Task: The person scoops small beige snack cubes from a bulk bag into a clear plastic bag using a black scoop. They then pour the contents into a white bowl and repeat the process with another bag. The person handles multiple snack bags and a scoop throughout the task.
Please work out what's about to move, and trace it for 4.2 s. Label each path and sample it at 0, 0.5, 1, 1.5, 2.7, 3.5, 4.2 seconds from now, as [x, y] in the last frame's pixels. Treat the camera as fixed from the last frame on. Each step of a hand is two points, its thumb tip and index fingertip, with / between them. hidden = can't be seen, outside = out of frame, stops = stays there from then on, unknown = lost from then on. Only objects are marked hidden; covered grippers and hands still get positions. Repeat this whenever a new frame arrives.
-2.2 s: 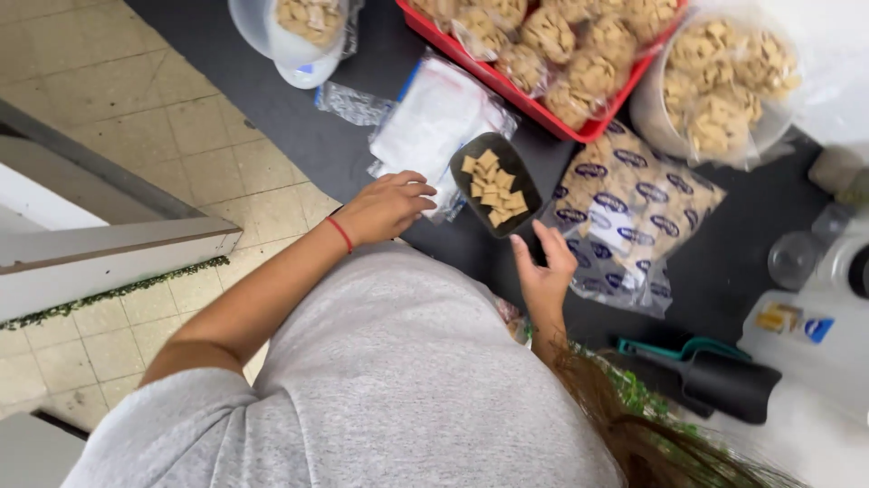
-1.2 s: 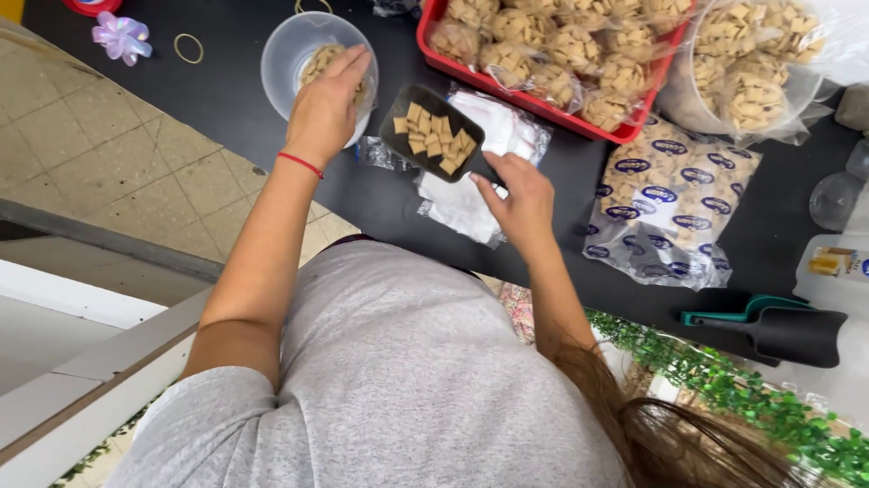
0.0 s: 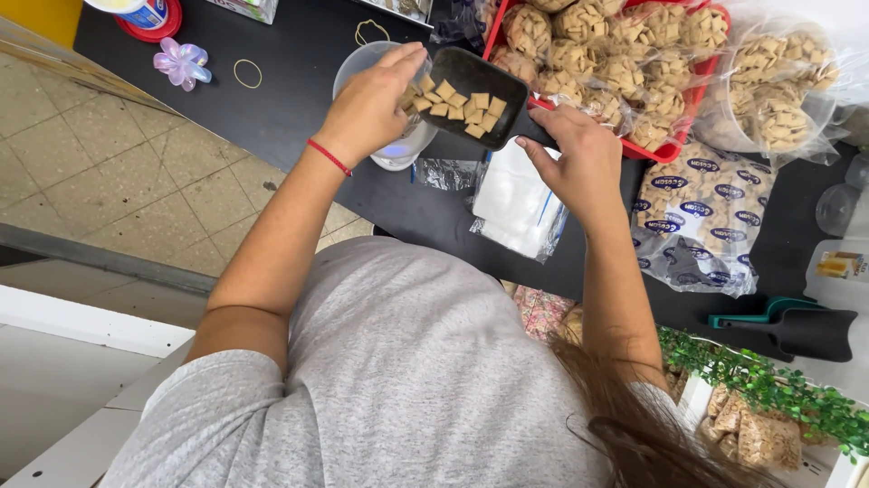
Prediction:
black scoop: [481, 100] [497, 108] [527, 154] [552, 173] [544, 174] [495, 183] [468, 156]
small clear bag of snack cubes: [401, 98] [403, 104] [396, 93] [403, 116] [404, 118] [394, 108] [390, 100]
left hand: [387, 108]/[423, 52] [381, 101]/[422, 45] [406, 117]/[446, 69] [424, 170]/[466, 136] [472, 230]/[476, 223] [415, 149]/[446, 121] [401, 135]/[434, 106]
right hand: [518, 139]/[531, 113] [528, 152]/[541, 132] [548, 200]/[559, 185] [572, 218]/[583, 203] [565, 216]/[580, 197] [518, 221]/[527, 208] [498, 194]/[510, 179]

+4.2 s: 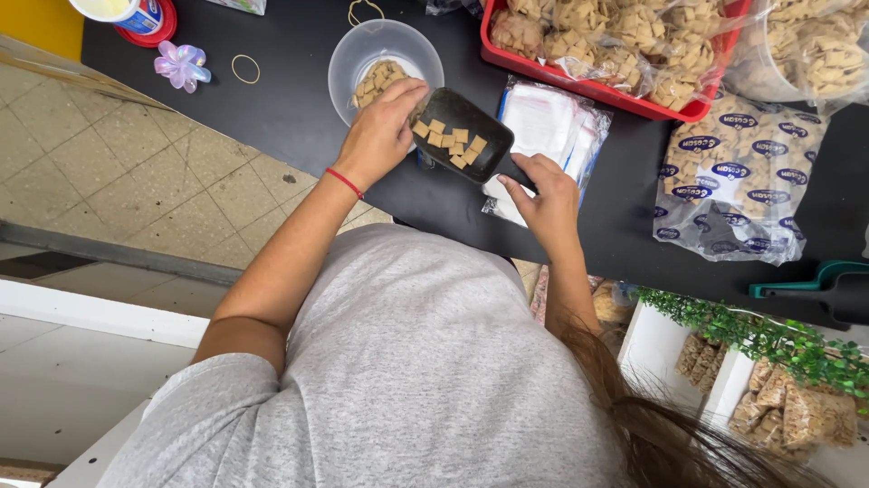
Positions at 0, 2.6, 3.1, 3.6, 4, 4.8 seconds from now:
black scoop: [467, 138] [719, 274] [725, 197] [734, 204] stops
empty clear plastic bag: hidden hidden hidden hidden [533, 136] [576, 158]
right hand: [502, 176]/[514, 159] [691, 305]/[707, 302] [704, 237]/[721, 228] [645, 241]/[647, 228] [605, 233]/[605, 222] [589, 176]/[584, 161]

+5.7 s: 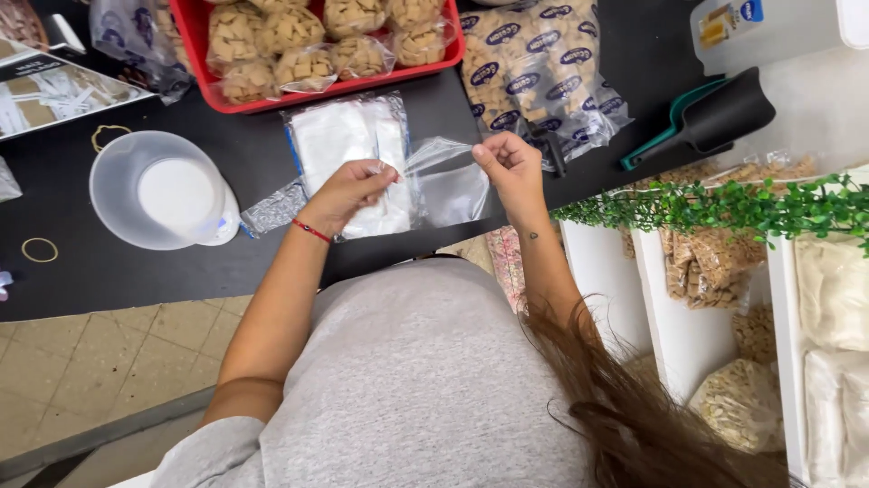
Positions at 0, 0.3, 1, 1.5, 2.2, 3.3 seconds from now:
empty clear plastic bag: [445, 179] [450, 145] [432, 152] [423, 149] [423, 158] [395, 167]
left hand: [396, 173]/[397, 175] [383, 144]/[379, 140] [367, 148]/[365, 144] [353, 133]/[353, 159] [348, 132]/[355, 132] [386, 140]/[377, 160]
right hand: [475, 144]/[479, 150] [479, 155]/[478, 159] [479, 125]/[471, 153] [464, 137]/[460, 170] [470, 139]/[463, 167] [396, 163]/[405, 148]

